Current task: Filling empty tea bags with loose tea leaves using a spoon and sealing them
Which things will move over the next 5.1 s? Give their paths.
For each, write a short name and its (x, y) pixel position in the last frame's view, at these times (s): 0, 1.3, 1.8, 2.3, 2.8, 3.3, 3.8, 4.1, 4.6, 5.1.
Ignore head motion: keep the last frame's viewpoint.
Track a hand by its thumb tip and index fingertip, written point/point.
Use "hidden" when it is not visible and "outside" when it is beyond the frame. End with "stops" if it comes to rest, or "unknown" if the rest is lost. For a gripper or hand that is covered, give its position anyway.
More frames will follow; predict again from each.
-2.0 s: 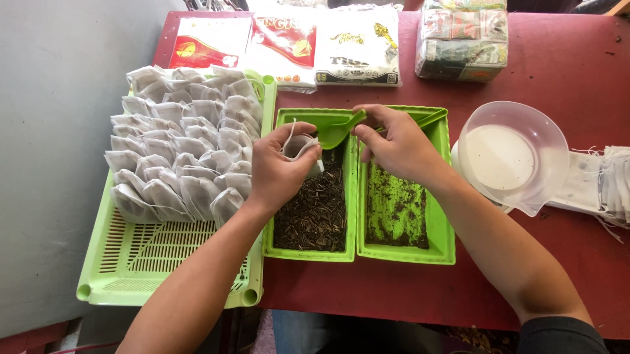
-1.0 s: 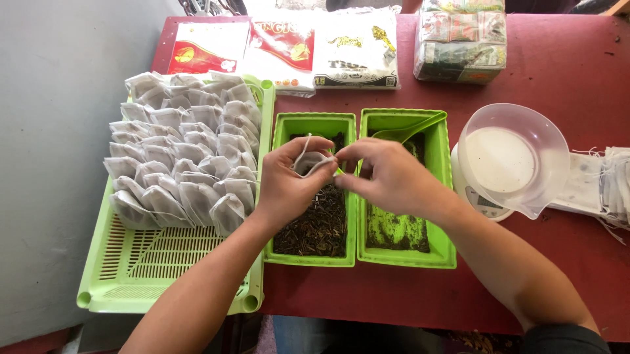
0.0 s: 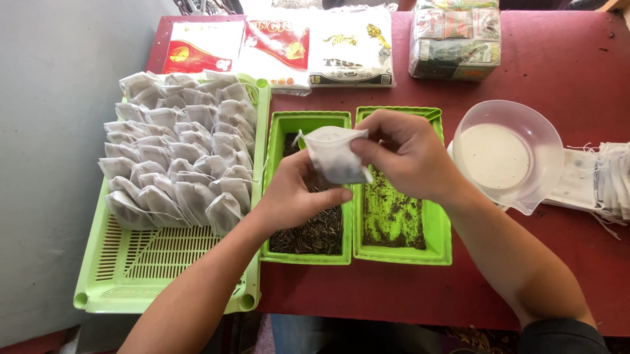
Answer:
white drawstring tea bag with leaves: (337, 155) (342, 165) (347, 165) (351, 154) (356, 144) (352, 140) (336, 149) (333, 150) (334, 156) (338, 150)
left hand: (359, 195)/(348, 171) (346, 188)/(344, 163) (343, 172)/(352, 175) (354, 185)/(350, 181) (340, 169)/(336, 159) (349, 178)/(348, 145) (348, 173)/(349, 164) (349, 171)/(350, 165) (357, 193)/(355, 176) (354, 161)/(356, 169)
right hand: (354, 143)/(353, 141) (350, 156)/(344, 154) (354, 139)/(353, 152) (359, 129)/(360, 145) (348, 146)/(356, 150) (340, 147)/(350, 147) (346, 151)/(350, 151) (341, 148)/(344, 154) (353, 147)/(356, 155) (349, 162)/(352, 157)

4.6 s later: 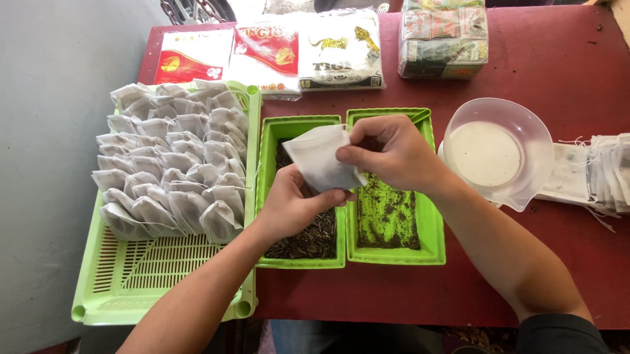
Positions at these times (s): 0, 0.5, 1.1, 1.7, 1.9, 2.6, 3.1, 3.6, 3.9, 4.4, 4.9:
white drawstring tea bag with leaves: (324, 159) (327, 154) (462, 123) (485, 134) (481, 132) (487, 124) stops
left hand: (347, 196)/(345, 178) (341, 165)/(344, 172) (450, 118)/(445, 136) (473, 122)/(478, 113) (469, 113)/(473, 102) (480, 139)/(485, 123) (415, 168)/(438, 125) (353, 202)/(375, 157) (350, 213)/(370, 169) stops
right hand: (342, 151)/(345, 158) (337, 166)/(341, 161) (477, 127)/(475, 119) (506, 124)/(508, 121) (504, 116)/(505, 122) (508, 120)/(521, 91) (423, 154)/(411, 144) (357, 192)/(350, 184) (355, 200)/(347, 196) (358, 195)/(352, 188) (357, 196)/(352, 187)

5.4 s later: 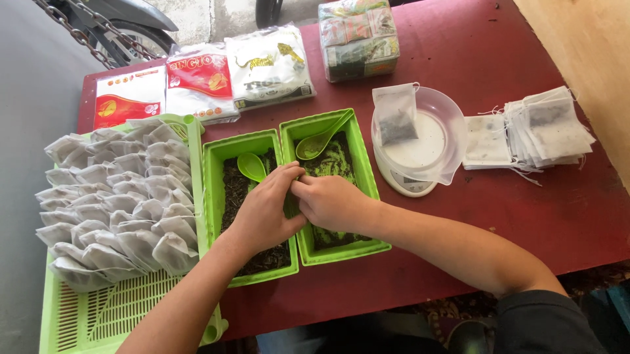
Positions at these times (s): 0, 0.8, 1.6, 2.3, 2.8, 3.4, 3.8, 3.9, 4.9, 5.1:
white drawstring tea bag with leaves: (396, 114) (396, 114) (396, 114) (403, 106) (411, 119) (293, 165) (267, 167) (261, 156) (276, 180) (280, 181)
left hand: (302, 216)/(304, 172) (302, 215)/(304, 174) (376, 168)/(386, 125) (390, 112)/(395, 77) (396, 115)/(405, 109) (284, 152)/(280, 152) (280, 179)/(258, 182) (297, 186)/(269, 173) (259, 169)/(260, 173) (263, 172)/(266, 177)
right hand: (303, 199)/(297, 193) (302, 201)/(297, 194) (373, 158)/(367, 153) (414, 115)/(404, 112) (422, 107)/(420, 96) (302, 159)/(304, 162) (267, 161)/(274, 169) (265, 165)/(273, 171) (272, 171)/(278, 170) (269, 176)/(270, 174)

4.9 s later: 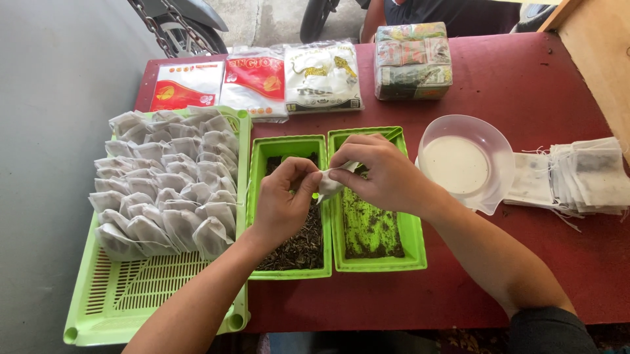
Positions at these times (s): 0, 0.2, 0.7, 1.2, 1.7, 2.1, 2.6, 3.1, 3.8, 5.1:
white drawstring tea bag with leaves: (330, 183) (333, 185) (339, 189) (351, 180) (341, 184) (331, 187) (330, 181) (329, 184) (328, 191) (207, 232)
left hand: (316, 170)/(315, 174) (320, 173)/(321, 179) (306, 168)/(310, 176) (304, 169)/(307, 179) (337, 184)/(325, 179) (343, 188)/(326, 174) (326, 178)/(332, 172) (321, 175)/(326, 171) (327, 176)/(330, 176) (200, 210)/(206, 210)
right hand: (330, 173)/(334, 174) (325, 178)/(326, 176) (333, 177)/(338, 182) (348, 171)/(352, 175) (339, 168)/(339, 170) (331, 170)/(326, 178) (331, 175)/(325, 146) (336, 167)/(333, 168) (335, 177)/(334, 183) (210, 218)/(204, 218)

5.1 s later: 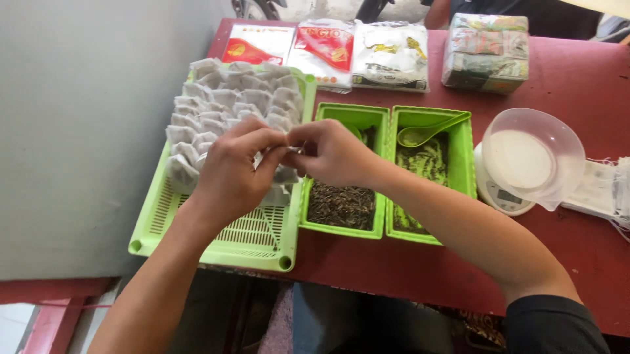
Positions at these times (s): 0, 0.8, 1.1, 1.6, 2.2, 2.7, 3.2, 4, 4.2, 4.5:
white drawstring tea bag with leaves: (286, 167) (230, 188) (229, 191) (232, 182) (231, 173) hidden hidden hidden hidden hidden
left hand: (285, 145)/(291, 145) (238, 179)/(237, 171) (232, 183)/(229, 168) (237, 187)/(238, 172) (239, 186)/(237, 161) (315, 172)/(312, 138) (463, 161)/(467, 141) (572, 180)/(587, 166) (577, 190)/(590, 167) (574, 192)/(589, 168)
right hand: (286, 157)/(281, 157) (242, 177)/(244, 175) (241, 186)/(238, 177) (240, 183)/(237, 175) (246, 186)/(241, 169) (311, 157)/(313, 154) (482, 146)/(482, 145) (571, 181)/(567, 183) (578, 188)/(569, 185) (576, 184)/(564, 182)

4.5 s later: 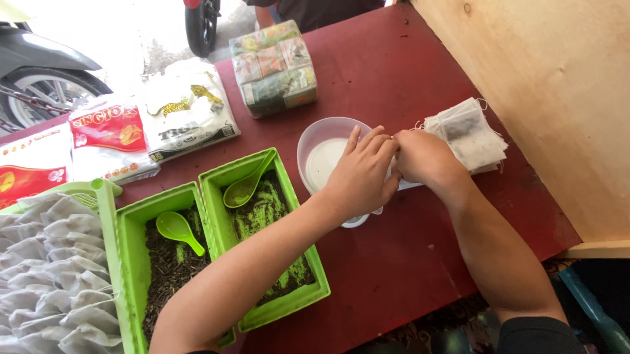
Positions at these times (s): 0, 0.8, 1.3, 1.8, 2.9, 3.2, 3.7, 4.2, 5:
empty white drawstring tea bag: (408, 182) (405, 176) (404, 172) (402, 158) (153, 254) (163, 251) (164, 256) (179, 259) (179, 253)
left hand: (395, 178)/(393, 153) (395, 177)/(396, 153) (395, 175)/(392, 158) (396, 178)/(399, 142) (157, 258)/(155, 259) (164, 273)/(144, 231) (167, 263)/(157, 237) (184, 260)/(189, 264) (177, 255)/(169, 264)
right hand: (400, 162)/(393, 162) (402, 170)/(403, 169) (403, 169)/(399, 168) (401, 158)/(403, 162) (163, 250)/(174, 239) (173, 240)/(200, 233) (165, 253)/(192, 251) (161, 254)/(182, 255) (164, 245)/(194, 248)

